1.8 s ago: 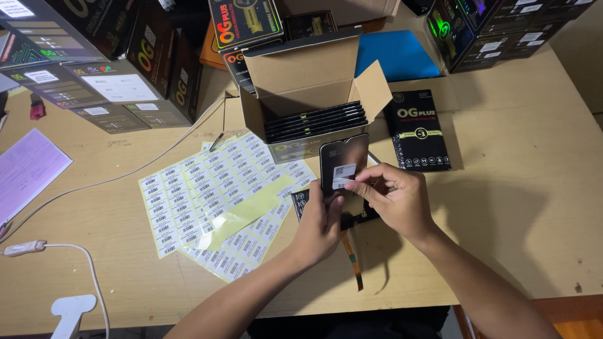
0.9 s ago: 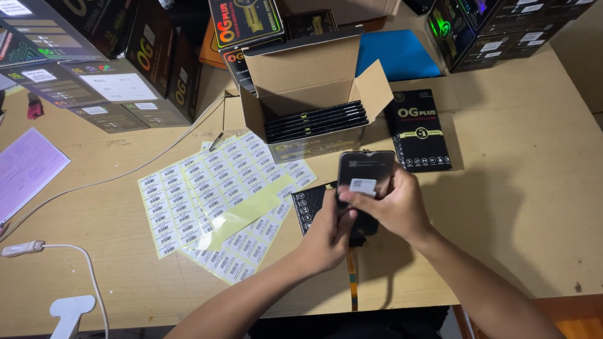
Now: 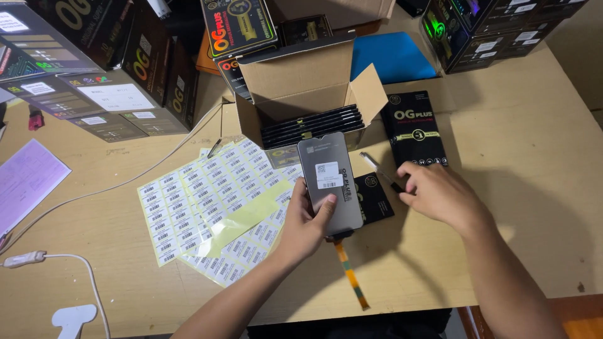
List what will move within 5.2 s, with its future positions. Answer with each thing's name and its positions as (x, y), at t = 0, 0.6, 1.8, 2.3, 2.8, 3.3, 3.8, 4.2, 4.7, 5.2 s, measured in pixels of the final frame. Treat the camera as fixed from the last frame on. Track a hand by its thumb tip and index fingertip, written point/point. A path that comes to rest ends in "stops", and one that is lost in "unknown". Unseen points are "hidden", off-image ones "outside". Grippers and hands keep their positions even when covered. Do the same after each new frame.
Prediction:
phone screen with orange flex cable: (331, 184) (334, 202) stops
small white barcode sticker: (330, 182) (334, 202) stops
clear pen with black grip: (384, 174) (429, 195) (389, 187) (389, 188) (389, 188) (398, 187) (395, 192) stops
left hand: (336, 194)/(331, 183) (350, 212)/(340, 202) (350, 195)/(337, 194) (350, 195)/(338, 194) (348, 195)/(335, 193) (353, 193)/(339, 192) (355, 199)/(342, 196) (355, 200)/(342, 197) stops
right hand: (406, 197)/(403, 181) (395, 197)/(397, 189) (343, 181)/(358, 193) (343, 180)/(357, 193) (343, 180)/(357, 193) (353, 174)/(361, 188) (344, 185)/(360, 193) stops

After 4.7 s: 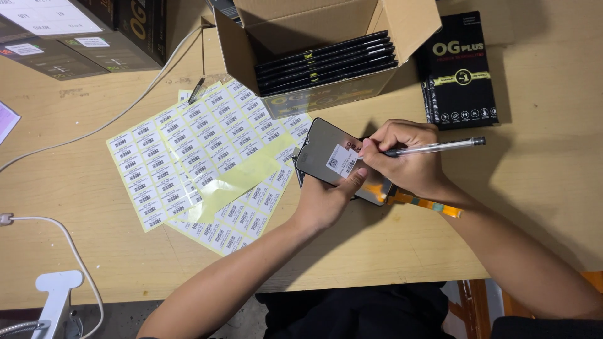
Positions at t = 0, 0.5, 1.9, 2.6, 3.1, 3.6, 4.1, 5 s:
phone screen with orange flex cable: (345, 162) (344, 161) (344, 162) (344, 162) (343, 162) (348, 164) (369, 169) (445, 85)
small white barcode sticker: (349, 164) (348, 163) (348, 164) (348, 165) (347, 165) (350, 167) (366, 165) (463, 79)
clear pen with black grip: (423, 150) (424, 149) (425, 154) (427, 156) (426, 157) (454, 138) (414, 134) (468, 160)
left hand: (374, 164)/(357, 154) (373, 167)/(358, 159) (377, 162)/(363, 159) (377, 164)/(361, 159) (373, 168)/(356, 161) (382, 164)/(363, 158) (386, 179)/(368, 163) (374, 205)/(363, 134)
right hand: (362, 140)/(380, 154) (362, 140)/(380, 154) (364, 138)/(382, 155) (362, 140)/(382, 157) (364, 140)/(382, 157) (384, 131)/(400, 151) (412, 134)/(420, 125) (502, 63)/(512, 31)

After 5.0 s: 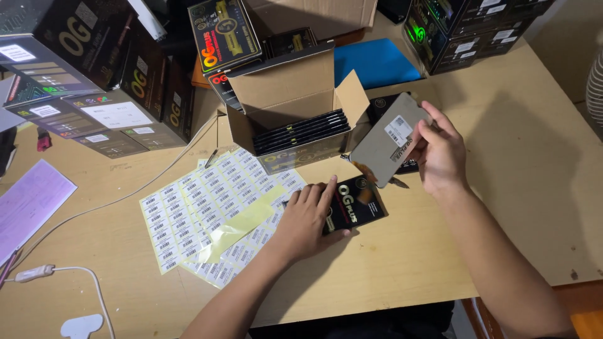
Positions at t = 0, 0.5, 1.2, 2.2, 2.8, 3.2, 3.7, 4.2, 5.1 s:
phone screen with orange flex cable: (391, 139) (400, 125) (390, 135) hidden hidden hidden hidden hidden hidden
black OG Plus sleeve: (337, 208) (330, 194) (323, 193) (305, 121) (305, 105) (301, 117) (297, 120) (297, 128) (297, 128)
black OG Plus sleeve: (388, 113) (388, 113) (388, 113) (388, 113) (405, 132) (417, 126) (453, 93) (340, 205) (315, 197)
left hand: (349, 234)/(334, 177) (345, 219)/(320, 160) (338, 211)/(312, 158) (299, 126)/(304, 113) (293, 106)/(298, 92) (294, 110)/(298, 101) (328, 155)/(313, 128) (368, 243)/(316, 151) (343, 210)/(321, 161)
right hand: (423, 122)/(426, 102) (440, 120)/(449, 102) (431, 123)/(439, 103) (421, 122)/(431, 107) (406, 131)/(426, 131) (419, 124)/(435, 117) (446, 107)/(469, 91) (329, 229)/(340, 209) (374, 166)/(376, 177)

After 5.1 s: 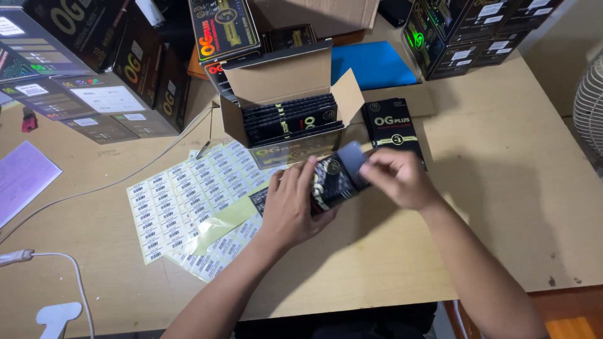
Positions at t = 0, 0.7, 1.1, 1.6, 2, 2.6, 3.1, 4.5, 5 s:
phone screen with orange flex cable: (347, 167) (375, 150) (316, 161) (321, 160) (313, 149) (316, 157) (312, 155) (325, 189) (327, 189)
clear printed protective film: hidden (375, 150) (316, 161) (321, 160) (308, 201) (329, 197) (320, 201) (330, 176) (331, 176)
left hand: (334, 207)/(315, 156) (323, 192)/(321, 171) (285, 164)/(289, 151) (307, 187)/(307, 172) (295, 184)/(295, 170) (292, 194)/(291, 179) (293, 192)/(294, 169) (289, 169)/(314, 169) (288, 163)/(312, 166)
right hand: (367, 164)/(368, 176) (415, 124)/(412, 126) (364, 156)/(362, 148) (362, 154)/(368, 150) (347, 227)/(347, 226) (387, 189)/(387, 184) (383, 194)/(386, 188) (391, 158)/(390, 158) (392, 156)/(391, 159)

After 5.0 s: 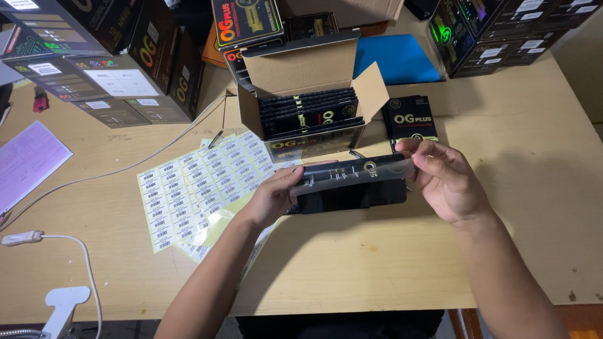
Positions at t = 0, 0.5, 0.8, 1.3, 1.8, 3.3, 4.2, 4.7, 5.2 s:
phone screen with orange flex cable: (348, 189) (346, 180) (345, 169) (346, 161) (347, 160) (357, 155) (359, 152) (350, 154) (388, 126)
clear printed protective film: (351, 176) (362, 174) (356, 164) (346, 161) (347, 160) hidden hidden hidden hidden
left hand: (308, 161)/(333, 165) (309, 169)/(300, 191) (306, 168)/(327, 161) (311, 169)/(328, 147) (312, 170)/(329, 149) (355, 216)/(352, 194) (347, 206)/(361, 223) (365, 221)/(357, 220) (359, 208)/(366, 205)
right hand: (417, 159)/(416, 162) (427, 161)/(420, 161) (416, 146)/(411, 152) (332, 221)/(325, 196) (390, 150)/(383, 132) (366, 198)/(367, 200) (376, 181)/(373, 191) (364, 193)/(358, 197) (394, 169)/(388, 173)

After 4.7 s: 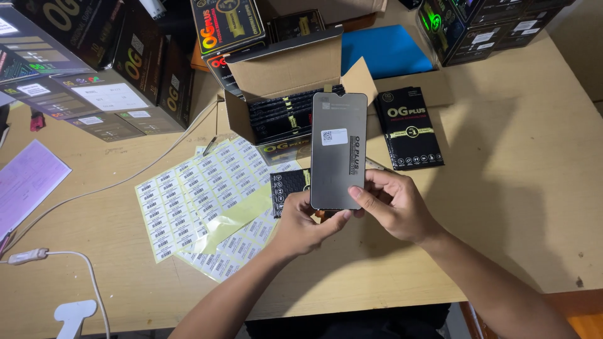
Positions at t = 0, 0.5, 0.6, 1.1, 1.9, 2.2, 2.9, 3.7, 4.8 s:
black OG Plus sleeve: (305, 191) (305, 191) (305, 191) (305, 191) (305, 191) (305, 191) (305, 191) (317, 204) (343, 195)
phone screen with orange flex cable: (338, 152) (374, 121) (383, 112) (396, 102) (346, 141) (331, 171) (338, 163) (243, 139) (254, 143)
partly used barcode sticker sheet: (234, 193) (234, 193) (234, 193) (234, 193) (234, 193) (234, 193) (234, 193) (234, 193) (224, 182)
left hand: (356, 219)/(348, 218) (350, 205)/(358, 202) (352, 208)/(355, 187) (367, 239)/(379, 234) (347, 214)/(355, 209) (343, 219)/(353, 225) (333, 223)/(336, 188) (229, 148)/(239, 136) (237, 153)/(251, 147)
right hand: (355, 191)/(350, 194) (383, 164)/(378, 168) (393, 155)/(386, 158) (412, 135)/(409, 141) (368, 180)/(361, 184) (355, 193)/(344, 201) (357, 196)/(355, 204) (342, 223)/(325, 213) (283, 181)/(283, 172)

